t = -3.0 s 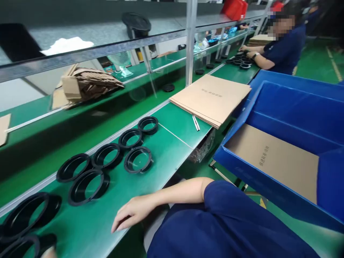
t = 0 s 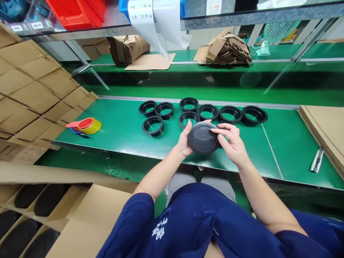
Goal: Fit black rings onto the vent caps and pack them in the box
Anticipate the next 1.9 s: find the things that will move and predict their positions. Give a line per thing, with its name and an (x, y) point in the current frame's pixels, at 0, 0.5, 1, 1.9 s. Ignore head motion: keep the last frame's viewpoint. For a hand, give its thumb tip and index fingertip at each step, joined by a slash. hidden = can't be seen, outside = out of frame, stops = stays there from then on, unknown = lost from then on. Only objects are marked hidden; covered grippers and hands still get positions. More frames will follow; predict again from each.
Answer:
round dark gray vent cap: (203, 138) (210, 140) (213, 139) (225, 130)
left hand: (190, 120)/(209, 121) (198, 121)/(214, 128) (200, 120)/(217, 129) (198, 124)/(208, 131)
right hand: (219, 136)/(212, 132) (220, 139)/(209, 136) (233, 136)/(217, 131) (217, 140)/(222, 123)

